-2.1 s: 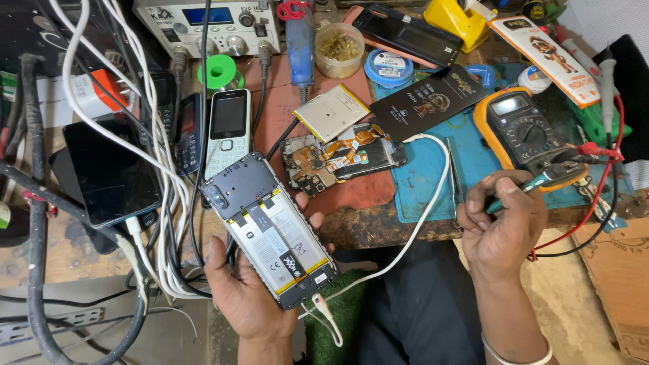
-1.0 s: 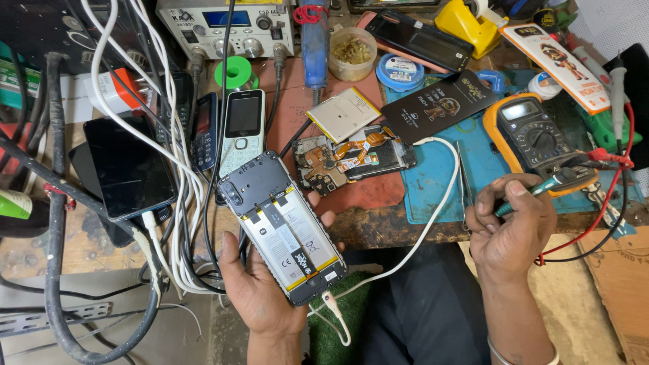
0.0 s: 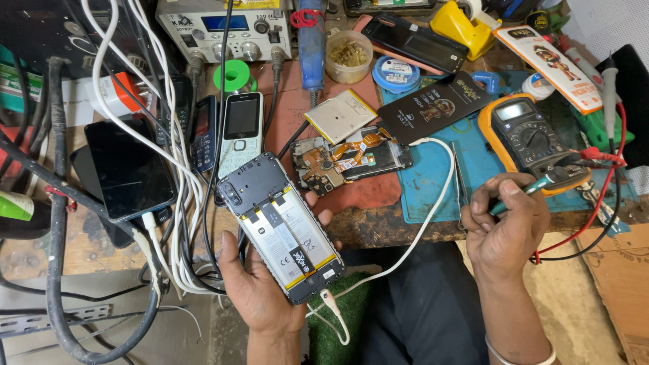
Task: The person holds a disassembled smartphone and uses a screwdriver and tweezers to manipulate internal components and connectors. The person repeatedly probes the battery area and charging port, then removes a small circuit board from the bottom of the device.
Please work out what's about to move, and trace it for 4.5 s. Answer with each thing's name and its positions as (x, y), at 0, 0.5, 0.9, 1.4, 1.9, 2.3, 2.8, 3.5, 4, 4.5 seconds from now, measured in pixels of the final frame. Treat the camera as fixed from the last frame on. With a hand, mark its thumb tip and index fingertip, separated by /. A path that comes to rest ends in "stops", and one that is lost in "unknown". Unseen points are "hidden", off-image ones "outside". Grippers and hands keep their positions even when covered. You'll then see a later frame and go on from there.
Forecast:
opened smartphone: (281, 229) (282, 229) (283, 230) (323, 242) (315, 238) (314, 238) (314, 237) (319, 237) (322, 238) (325, 238)
teal precision screwdriver: (519, 197) (519, 196) (522, 197) (485, 207) (511, 65) (446, 59) (483, 38) (458, 96) (385, 171) (368, 172)
black phone back cover: (415, 43) (415, 43) (415, 43) (415, 43) (415, 43) (411, 44) (439, 3) (410, 46) stops
left hand: (221, 236)/(284, 190) (221, 236)/(285, 191) (223, 236)/(287, 191) (257, 234)/(327, 204) (256, 232)/(323, 202) (257, 231)/(323, 201) (258, 232)/(324, 202) (259, 232)/(327, 201) (264, 231)/(328, 202) (273, 230)/(334, 204)
right hand: (510, 184)/(495, 188) (511, 184)/(496, 188) (515, 185)/(499, 187) (464, 208)/(482, 180) (485, 84)/(492, 77) (447, 75)/(460, 61) (479, 48)/(488, 36) (451, 114)/(457, 87) (380, 187)/(436, 147) (359, 188)/(402, 150)

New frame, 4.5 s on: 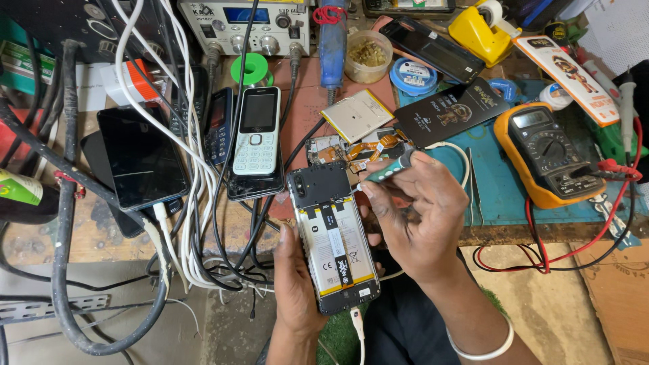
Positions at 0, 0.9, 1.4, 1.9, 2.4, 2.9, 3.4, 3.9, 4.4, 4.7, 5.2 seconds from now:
teal precision screwdriver: (383, 173) (375, 169) (373, 169) (367, 175) (369, 174) (366, 175) (368, 175) (370, 178) (375, 176) (403, 165) (504, 163)
left hand: (282, 227)/(343, 204) (323, 245)/(340, 205) (322, 247)/(341, 208) (321, 250)/(329, 212) (322, 252)/(330, 214) (322, 249)/(327, 209) (323, 250)/(330, 210) (322, 253)/(330, 212) (320, 252)/(329, 212) (320, 252)/(334, 208) (319, 248)/(335, 202)
right hand: (372, 189)/(421, 152) (368, 191)/(410, 143) (367, 195)/(411, 142) (357, 199)/(406, 151) (352, 194)/(407, 144) (353, 200)/(405, 147) (353, 202)/(407, 150) (352, 201)/(408, 151) (356, 198)/(418, 154) (378, 187)/(455, 140) (491, 180)/(503, 161)

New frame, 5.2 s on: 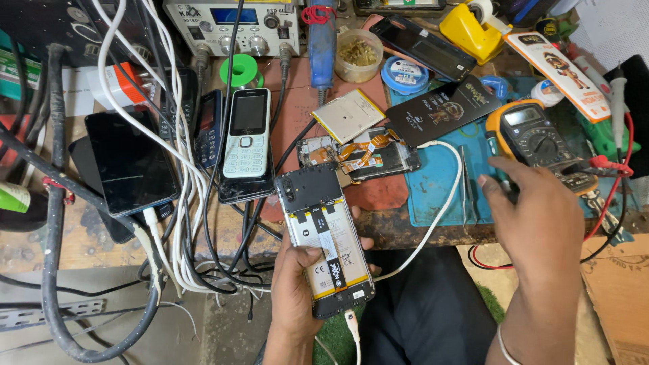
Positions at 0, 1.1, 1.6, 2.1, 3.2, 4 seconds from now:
teal precision screwdriver: (498, 160) (487, 172) stops
curved metal tweezers: (467, 186) (478, 192) (383, 211) (374, 211) (380, 214) (464, 205)
right hand: (485, 177)/(496, 159) (467, 195)/(469, 168) (381, 217)/(385, 200) (368, 218)/(368, 199) (368, 221)/(368, 203) (457, 208)/(450, 197)

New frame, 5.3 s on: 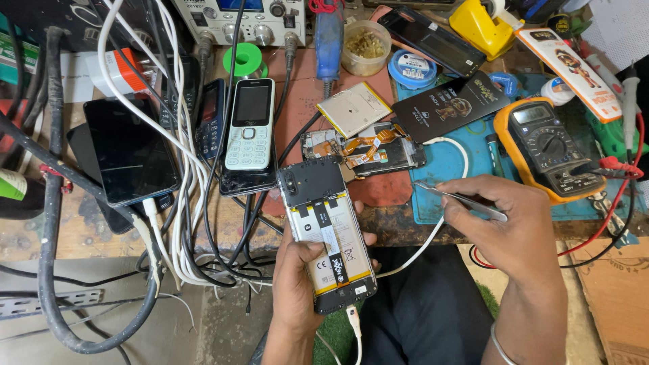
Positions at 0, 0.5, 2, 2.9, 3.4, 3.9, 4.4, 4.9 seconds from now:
teal precision screwdriver: (496, 161) (496, 161) (496, 161) (497, 160) (393, 169) (373, 168) (376, 132) (362, 134)
curved metal tweezers: (461, 201) (478, 198) (474, 170) (486, 175) stops
right hand: (447, 206)/(446, 187) (456, 197)/(456, 184) (479, 186)/(485, 163) (483, 174)/(496, 155) (384, 193)/(444, 156) (367, 192)/(412, 142) (361, 160)/(415, 117) (351, 160)/(391, 115)

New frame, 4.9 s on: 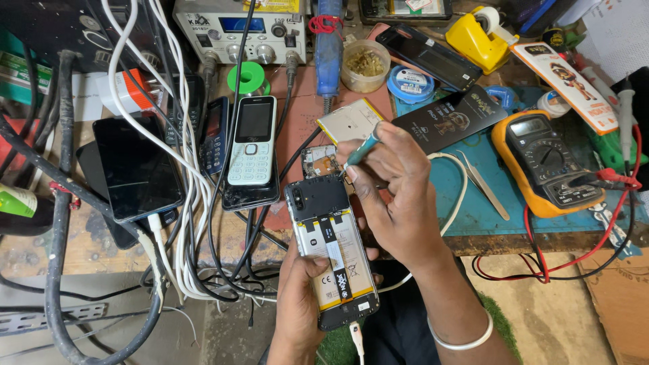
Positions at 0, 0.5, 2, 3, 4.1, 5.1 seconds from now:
teal precision screwdriver: (360, 152) (376, 153) (360, 161) (360, 155) (354, 158) (343, 164)
right hand: (352, 173)/(390, 130) (361, 176)/(412, 132) (338, 175)/(386, 133) (349, 180)/(392, 125) (345, 181)/(382, 129) (332, 184)/(376, 132)

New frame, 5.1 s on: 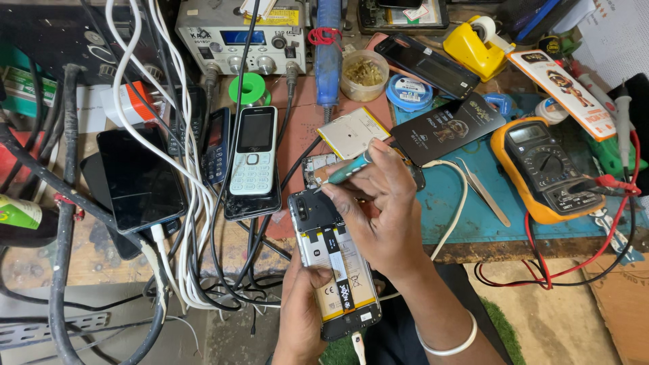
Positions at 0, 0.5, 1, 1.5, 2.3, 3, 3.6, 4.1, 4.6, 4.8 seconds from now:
opened smartphone: (335, 264) (335, 265) (337, 267) (337, 265) (332, 264) (311, 256) (328, 250) stops
teal precision screwdriver: (344, 172) (333, 177) (320, 181) (336, 203) (316, 214) (416, 181) (401, 200) (410, 206) stops
left hand: (323, 273)/(332, 231) (322, 274)/(329, 238) (324, 274)/(334, 240) (323, 274)/(329, 233) (322, 273)/(329, 231) (269, 253)/(327, 229) (348, 268)/(293, 211) (358, 273)/(290, 203) (361, 277)/(299, 199) (362, 277)/(300, 199)
right hand: (333, 192)/(375, 141) (324, 200)/(368, 149) (315, 204)/(344, 157) (326, 223)/(371, 168) (314, 238)/(332, 195) (393, 215)/(454, 141) (371, 236)/(386, 222) (370, 250)/(396, 225) (374, 254)/(396, 224) (373, 254)/(397, 225)

